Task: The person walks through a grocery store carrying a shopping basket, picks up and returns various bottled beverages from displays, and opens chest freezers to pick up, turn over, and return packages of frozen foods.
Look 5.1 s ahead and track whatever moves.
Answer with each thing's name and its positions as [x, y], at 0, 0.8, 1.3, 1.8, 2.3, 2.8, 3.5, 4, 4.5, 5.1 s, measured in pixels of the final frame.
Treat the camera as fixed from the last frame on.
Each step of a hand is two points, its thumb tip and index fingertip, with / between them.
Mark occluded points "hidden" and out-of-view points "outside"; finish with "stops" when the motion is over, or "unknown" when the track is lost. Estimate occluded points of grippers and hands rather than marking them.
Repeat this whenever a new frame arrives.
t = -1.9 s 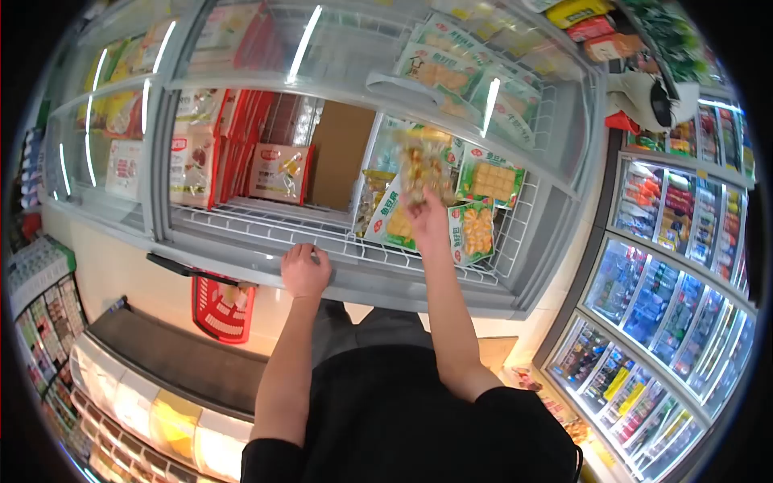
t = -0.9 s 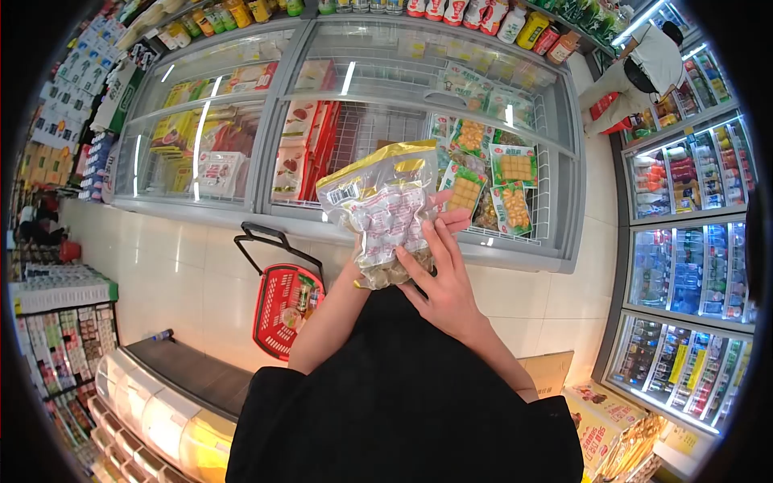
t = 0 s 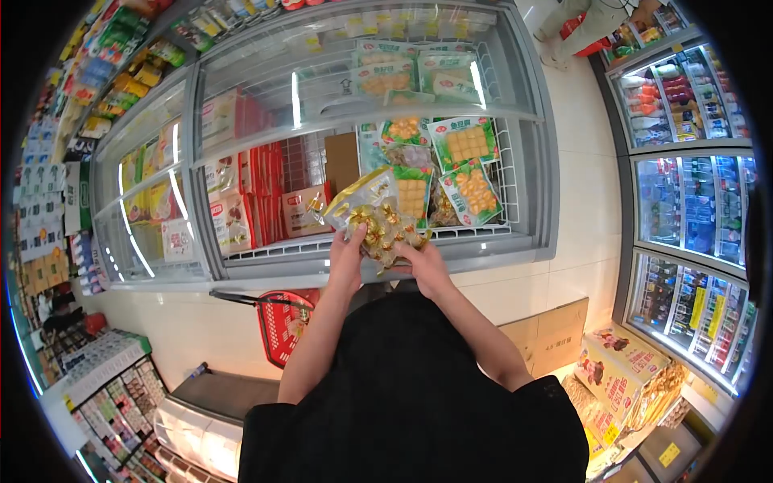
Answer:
clear and gold bag of frozen meatballs: [372, 220] [455, 86] stops
sliding glass freezer lid: [356, 82] [357, 102] [369, 146] [355, 173] [365, 177] stops
red shopping basket with black handle: [287, 326] [287, 326] [287, 326] [287, 326] [287, 326] [288, 337] [316, 347] [337, 351] [347, 344] [374, 334]
left hand: [362, 225]/[361, 222] [359, 112]/[352, 97] [355, 143]/[355, 133] [363, 239]/[366, 230] [246, 307]/[241, 300] [219, 286]/[226, 285] [333, 351]/[340, 355] [403, 376]/[403, 384] [408, 351]/[420, 367] [456, 363]/[465, 376]
right hand: [398, 247]/[394, 236] [403, 166]/[403, 160] [384, 152]/[382, 132] [381, 255]/[371, 231] [379, 278]/[375, 253] [466, 389]/[468, 388] [513, 374]/[510, 368] [525, 384]/[521, 381] [563, 346]/[560, 345] [597, 283]/[594, 281]

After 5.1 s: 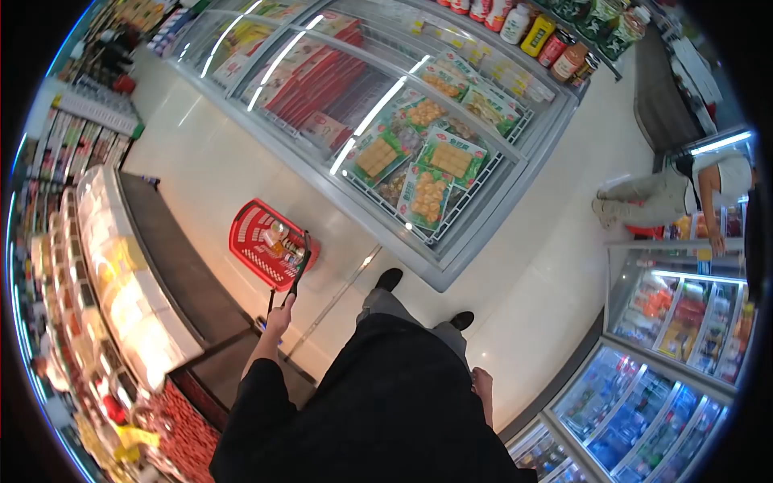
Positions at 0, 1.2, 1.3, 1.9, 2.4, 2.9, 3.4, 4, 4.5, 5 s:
red shopping basket with black handle: [272, 245] [368, 314] [368, 315] [424, 313] [478, 287] [485, 280] stops
large green-label bottle with white cap: hidden [621, 33] [621, 33] [621, 33] [621, 33] [621, 33] [621, 33] [617, 27] [652, 66] [641, 89]
left hand: [291, 295]/[289, 320] [443, 352]/[453, 375] [449, 357]/[460, 380] [530, 319]/[544, 328] [546, 262]/[564, 264] [537, 261]/[550, 253] [564, 212]/[564, 213] [628, 45]/[612, 32] [663, 73]/[632, 52] [633, 104]/[616, 81]
right hand: [471, 372]/[470, 369] [578, 291]/[574, 291] [579, 278]/[575, 279] [589, 199]/[586, 201] [592, 175]/[588, 178] [600, 148]/[593, 146] [639, 72]/[631, 59] [621, 59]/[617, 42] [668, 110]/[635, 92] [652, 91]/[637, 115]

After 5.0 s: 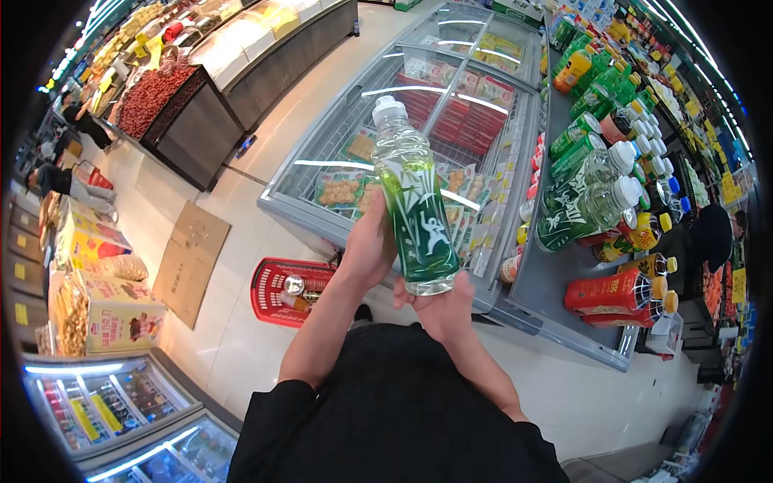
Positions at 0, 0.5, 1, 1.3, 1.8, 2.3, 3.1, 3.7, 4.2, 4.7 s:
large green-label bottle with white cap: [414, 203] [440, 207] [600, 288] [588, 261] [585, 252] stops
red plum drink bottle with yellow cap: [610, 293] [610, 293] [610, 293] [610, 293] [610, 293] [629, 281] [446, 243] [419, 233] [440, 241] [600, 325]
left hand: [373, 186]/[417, 185] [407, 196]/[439, 202] [555, 302]/[583, 251] [372, 237]/[373, 222] [451, 269]/[457, 259] [617, 306]/[619, 257] [417, 193]/[474, 216] [388, 201]/[431, 206] [433, 275]/[434, 236] [580, 359]/[596, 316]
right hand: [467, 273]/[409, 258] [460, 292]/[421, 263] [541, 293]/[563, 272] [548, 273]/[573, 262] [556, 288]/[588, 279] [583, 313]/[609, 307] [444, 321]/[443, 279] [398, 307]/[443, 265] [429, 329]/[454, 274] [591, 353]/[622, 348]

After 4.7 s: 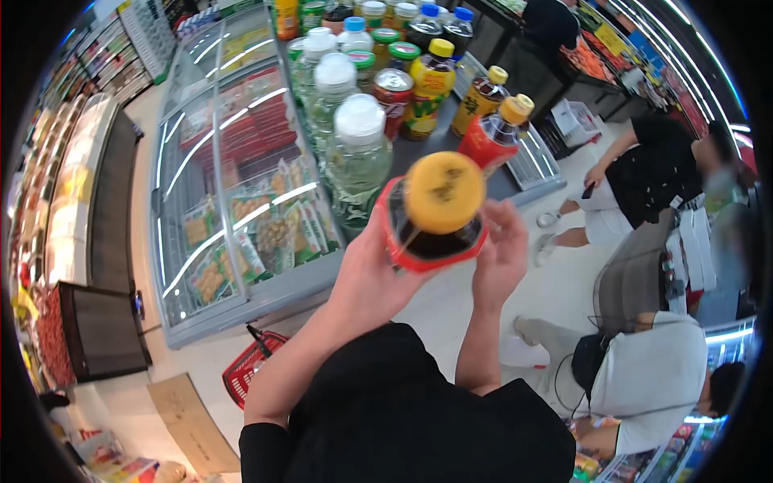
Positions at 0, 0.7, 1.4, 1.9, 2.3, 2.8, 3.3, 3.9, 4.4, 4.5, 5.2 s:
red shopping basket with black handle: [255, 368] [255, 368] [255, 368] [255, 368] [255, 368] [255, 368] [255, 368] [255, 368] [255, 368] [263, 377] [270, 398]
red plum drink bottle with yellow cap: [432, 217] [440, 151] [439, 159] [439, 159] [439, 159] [439, 159] [439, 159] [438, 150] [434, 172] stops
red plum drink bottle with yellow cap: [493, 136] [483, 147] [432, 296] [243, 332] [230, 333] [313, 319] [546, 195] [484, 140] [469, 167] stops
left hand: [440, 270]/[418, 214] [443, 190]/[423, 150] [371, 338]/[360, 278] [209, 311]/[259, 308] [198, 322]/[245, 300] [335, 352]/[304, 288] [459, 230]/[411, 166] [453, 187]/[419, 151] [284, 361]/[269, 371] [283, 360]/[271, 369] [270, 440]/[281, 445]
right hand: [463, 243]/[501, 202] [461, 195]/[472, 154] [406, 358]/[401, 306] [297, 394]/[282, 343] [286, 390]/[275, 341] [317, 366]/[317, 319] [489, 229]/[508, 194] [447, 194]/[457, 163] [476, 198]/[480, 174] [490, 217]/[488, 205] [362, 360]/[366, 352]

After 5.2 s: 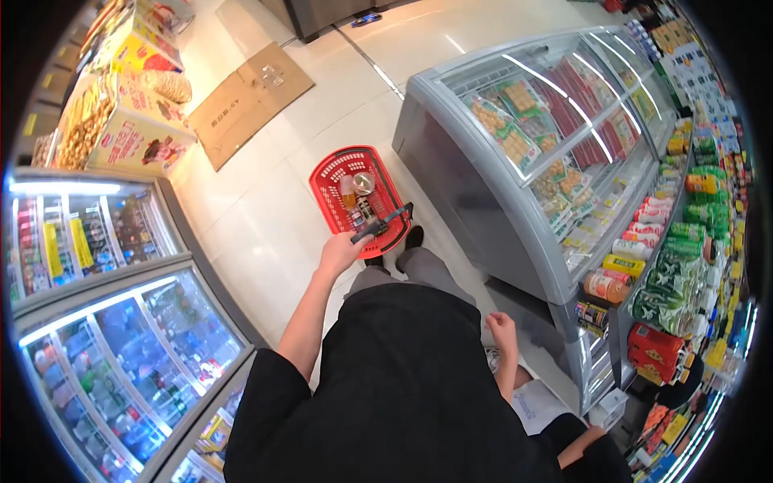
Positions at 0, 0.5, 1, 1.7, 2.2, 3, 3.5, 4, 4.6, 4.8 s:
red shopping basket with black handle: [360, 199] [330, 192] [322, 177] [305, 165] [292, 162] hidden hidden hidden [385, 68] [407, 49]
left hand: [370, 236]/[358, 247] [337, 222]/[329, 232] [322, 126]/[318, 147] [254, 118]/[268, 136] [229, 122]/[247, 134] [265, 67]/[266, 76] [295, 19]/[292, 26] outside outside outside
right hand: [490, 314]/[491, 313] [467, 264]/[470, 261] [476, 288]/[471, 290] [399, 321]/[395, 322] [454, 226]/[450, 230] [389, 118]/[381, 121] [407, 74]/[400, 75] [446, 40]/[440, 41] [434, 7]/[430, 7] outside

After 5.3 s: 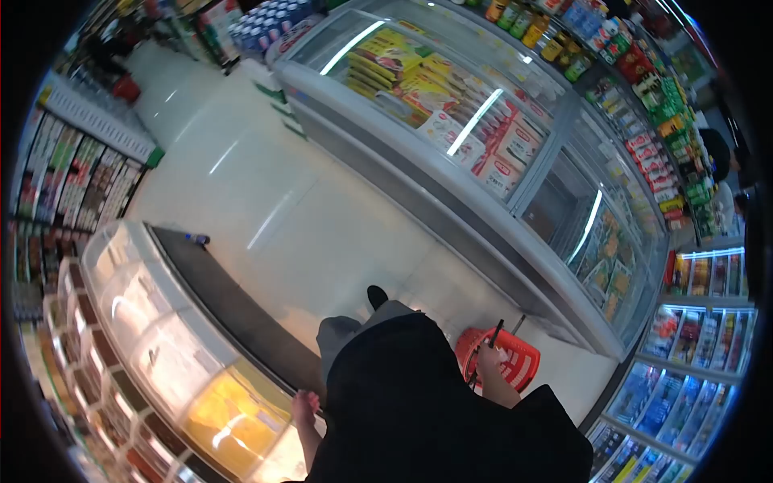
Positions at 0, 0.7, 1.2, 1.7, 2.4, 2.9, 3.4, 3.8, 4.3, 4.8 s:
red shopping basket with black handle: [498, 362] [381, 303] [286, 220] [239, 167] [191, 103] [206, 81] [213, 42] [227, 38] [264, 7] outside
left hand: [301, 389]/[307, 390] [175, 258]/[182, 261] [158, 192]/[163, 195] [148, 176]/[152, 181] [153, 78]/[150, 83] [188, 40]/[182, 42] [229, 5]/[223, 6] outside outside outside
right hand: [482, 345]/[482, 348] [354, 305]/[356, 314] [282, 202]/[284, 209] [240, 156]/[244, 163] [174, 111]/[172, 116] [189, 84]/[187, 86] [203, 43]/[201, 45] [232, 32]/[230, 38] [273, 3]/[271, 9] outside

